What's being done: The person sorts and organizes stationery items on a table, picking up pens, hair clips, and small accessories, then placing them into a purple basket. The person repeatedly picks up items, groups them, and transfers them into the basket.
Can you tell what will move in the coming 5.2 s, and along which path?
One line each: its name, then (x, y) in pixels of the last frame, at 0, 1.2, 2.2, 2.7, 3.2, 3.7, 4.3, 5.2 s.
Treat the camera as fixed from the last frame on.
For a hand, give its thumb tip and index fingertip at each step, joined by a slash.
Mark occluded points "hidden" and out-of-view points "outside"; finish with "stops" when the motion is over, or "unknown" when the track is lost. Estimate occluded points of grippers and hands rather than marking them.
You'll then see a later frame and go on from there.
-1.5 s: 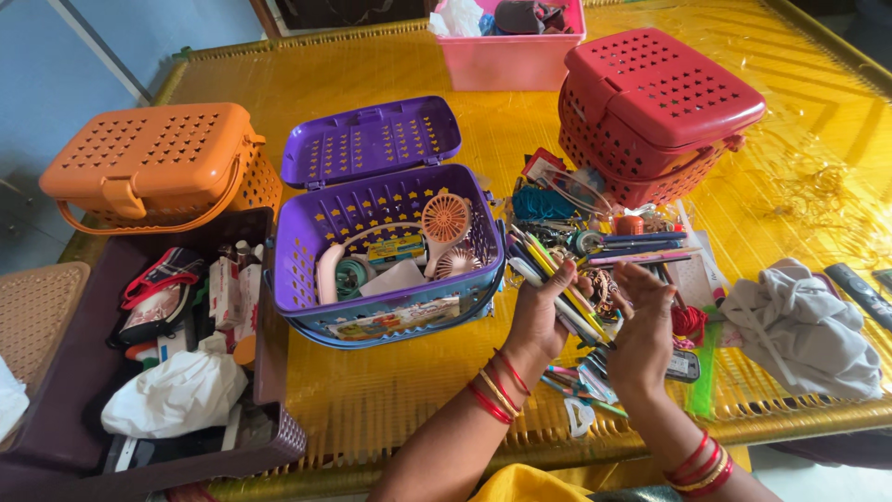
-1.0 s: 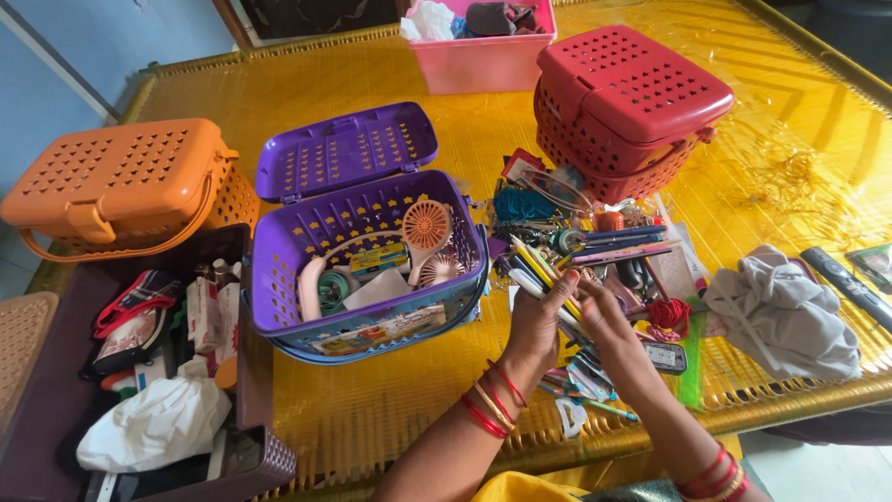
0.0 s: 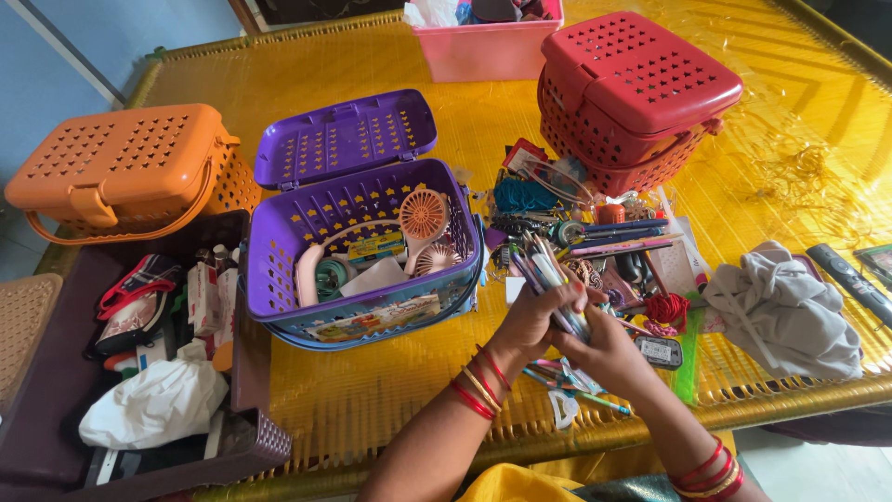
bundle of pens and pencils: (555, 293) (555, 294) (552, 290) (533, 275) (547, 286) (548, 286) (541, 289) (543, 292)
mauve pencil: (613, 250) (613, 250) (613, 250) (613, 250) (613, 250) (613, 250) (624, 246) (561, 282)
left hand: (575, 285)/(572, 278) (579, 285)/(572, 289) (579, 286)/(568, 290) (560, 265)/(547, 270) (578, 279)/(568, 287) (564, 266)/(562, 276) (550, 260)/(552, 275) (542, 261)/(562, 279)
right hand: (553, 338)/(558, 321) (559, 354)/(570, 313) (554, 344)/(566, 303) (622, 289)/(569, 291) (595, 292)/(574, 290) (653, 247)/(660, 233) (681, 230)/(677, 227) (549, 238)/(542, 228)

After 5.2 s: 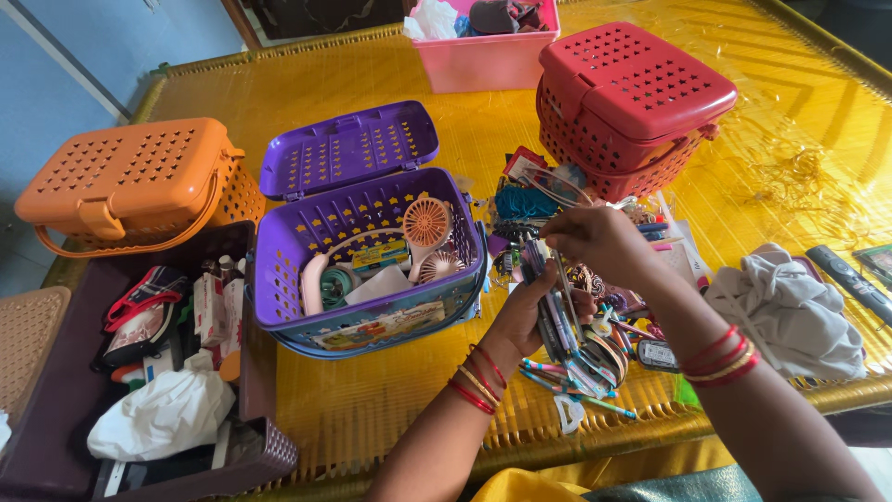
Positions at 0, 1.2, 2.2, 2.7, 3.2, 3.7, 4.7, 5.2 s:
bundle of pens and pencils: (548, 297) (537, 294) (539, 294) (533, 292) (537, 298) (528, 288) stops
pink pen: (636, 244) (636, 244) (636, 244) (642, 247) (540, 267) (530, 266) hidden hidden
dark blue pencil: (621, 239) (621, 239) (621, 239) (621, 239) (621, 239) (617, 240) (546, 274) hidden
left hand: (546, 266)/(566, 284) (550, 276)/(559, 272) (549, 268)/(551, 276) (545, 264)/(548, 269) (527, 261)/(552, 272) (539, 266)/(541, 270) (517, 256)/(540, 266) (543, 267)/(546, 268)
right hand: (552, 243)/(545, 234) (666, 291)/(679, 284) (577, 324)/(575, 311) (582, 257)/(579, 247) (577, 317)/(582, 311) (599, 264)/(606, 264) (569, 320)/(568, 316) (591, 287)/(586, 281)

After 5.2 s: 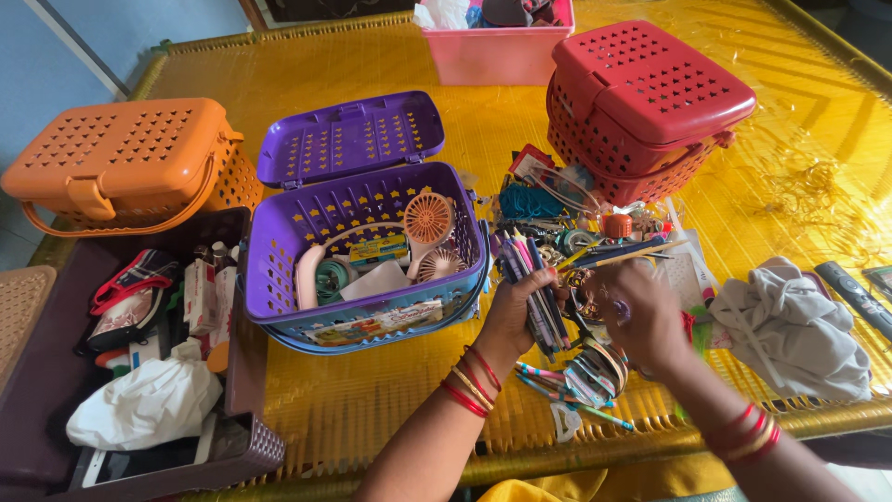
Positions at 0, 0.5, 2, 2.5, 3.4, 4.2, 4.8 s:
blue pen: (622, 251) (600, 258) (551, 294) hidden hidden hidden hidden
tan wooden pencil: (637, 254) (637, 254) (637, 254) (637, 254) (622, 253) (545, 272) (547, 306)
left hand: (547, 270)/(550, 270) (540, 265)/(543, 270) (534, 260)/(552, 266) (537, 262)/(545, 269) (540, 267)/(542, 268) (514, 255)/(543, 262) (541, 271)/(545, 274)
right hand: (597, 293)/(592, 286) (605, 241)/(597, 238) (614, 302)/(580, 276) (572, 353)/(546, 300) (616, 261)/(610, 247) (585, 335)/(572, 320) (633, 248)/(625, 239)

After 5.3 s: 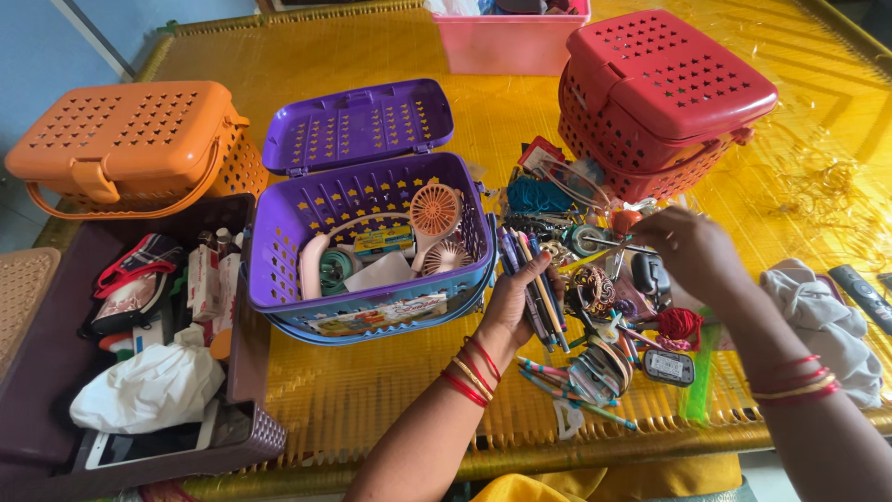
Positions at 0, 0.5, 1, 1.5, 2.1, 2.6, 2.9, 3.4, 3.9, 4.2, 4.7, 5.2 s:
yellow pencil: (585, 259) (585, 259) (585, 259) (586, 262) (585, 291) (557, 282) (546, 270) (544, 274) (541, 271) (549, 281) (544, 297) (543, 295)
left hand: (544, 257)/(550, 271) (545, 257)/(566, 264) (550, 264)/(554, 265) (540, 259)/(545, 259) (550, 261)/(554, 262) (558, 264)/(561, 262) (546, 259)/(554, 265) (539, 254)/(551, 264) (521, 250)/(543, 260) (543, 260)/(552, 269) (534, 251)/(538, 250) (550, 274)/(546, 253)
right hand: (638, 238)/(635, 229) (576, 247)/(577, 240) (579, 226)/(577, 219) (610, 254)/(610, 248) (593, 237)/(592, 228) (545, 225)/(551, 222) (579, 307)/(587, 298) (600, 278)/(605, 246) (578, 332)/(544, 306) (612, 273)/(590, 256) (589, 240)/(589, 231) (510, 272)/(508, 265)

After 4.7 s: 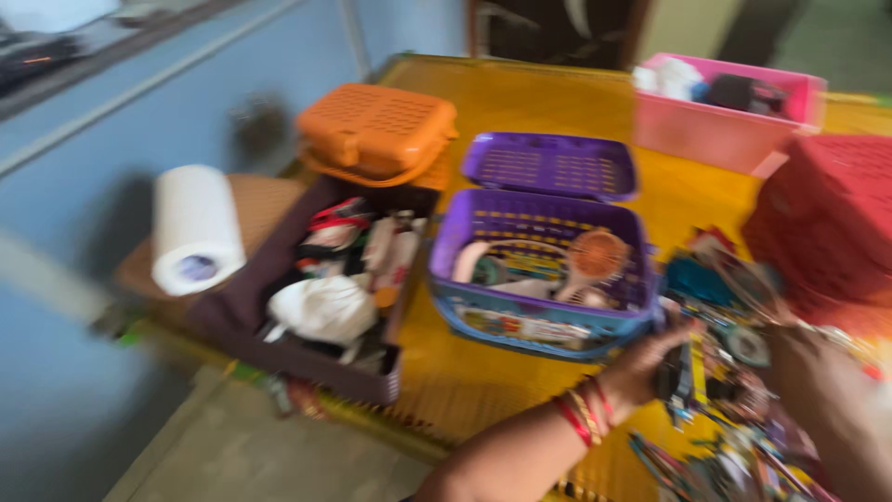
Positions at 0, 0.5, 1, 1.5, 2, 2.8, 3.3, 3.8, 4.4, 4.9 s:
bundle of pens and pencils: (682, 371) (683, 367) (685, 364) (675, 360) (700, 360) (709, 352) (723, 373) (768, 384) (699, 327) (653, 314)
yellow pencil: (698, 371) (698, 368) (697, 366) (696, 363) (711, 338) hidden hidden hidden hidden hidden
stack of bangles: (727, 485) (727, 485) (727, 485) (727, 485) (727, 485) (727, 485) (727, 485) (727, 485) (746, 491) (777, 489)
left hand: (695, 325)/(697, 327) (701, 355)/(703, 334) (704, 341)/(707, 340) (667, 305)/(689, 325) (703, 335)/(711, 345) (745, 355)/(744, 342) (760, 378)/(754, 358) (833, 409)/(821, 389) (741, 346)/(730, 328) (692, 324)/(680, 303)
right hand: (755, 341)/(758, 331) (657, 337)/(656, 329) (657, 341)/(656, 337) (719, 402)/(729, 407) (701, 426)/(720, 395) (693, 413)/(693, 396) (736, 405)/(702, 395) (876, 396)/(778, 352) outside/(742, 472) outside/(769, 468)

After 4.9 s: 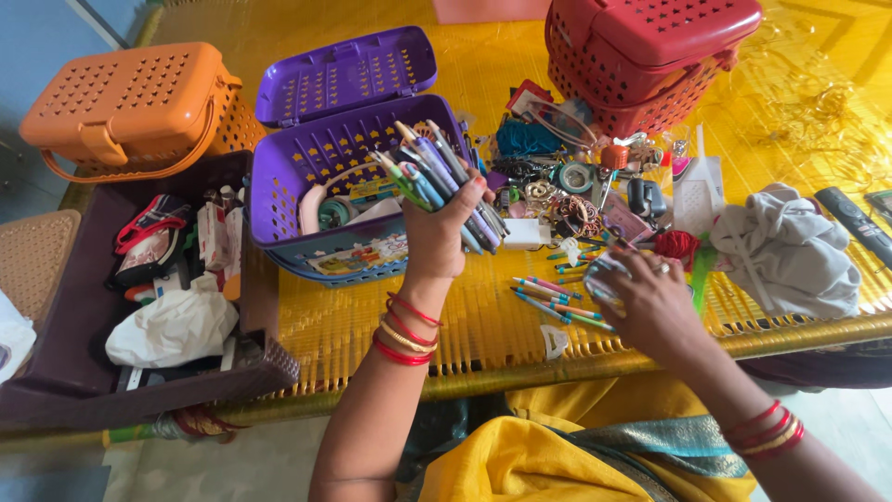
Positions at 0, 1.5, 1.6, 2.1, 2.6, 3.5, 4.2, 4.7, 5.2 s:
bundle of pens and pencils: (446, 188) (517, 178) (524, 181) (560, 203) (547, 187) (548, 184) (572, 206) (559, 221) (580, 204)
pink hair tie: hidden (674, 232) (693, 208) (600, 208) (619, 214) (598, 198) (609, 223) (607, 225) (621, 246)
left hand: (478, 183)/(465, 167) (549, 178)/(541, 162) (557, 183)/(555, 168) (592, 211)/(585, 194) (579, 197)/(574, 174) (565, 162)/(547, 151) (589, 190)/(587, 179) (593, 229)/(584, 220) (618, 210)/(611, 199)
right hand: (593, 307)/(593, 272) (680, 233)/(691, 227) (690, 216)/(701, 215) (604, 218)/(609, 206) (642, 214)/(618, 201) (580, 234)/(605, 175) (598, 240)/(614, 202) (642, 213)/(638, 202) (617, 266)/(585, 222)

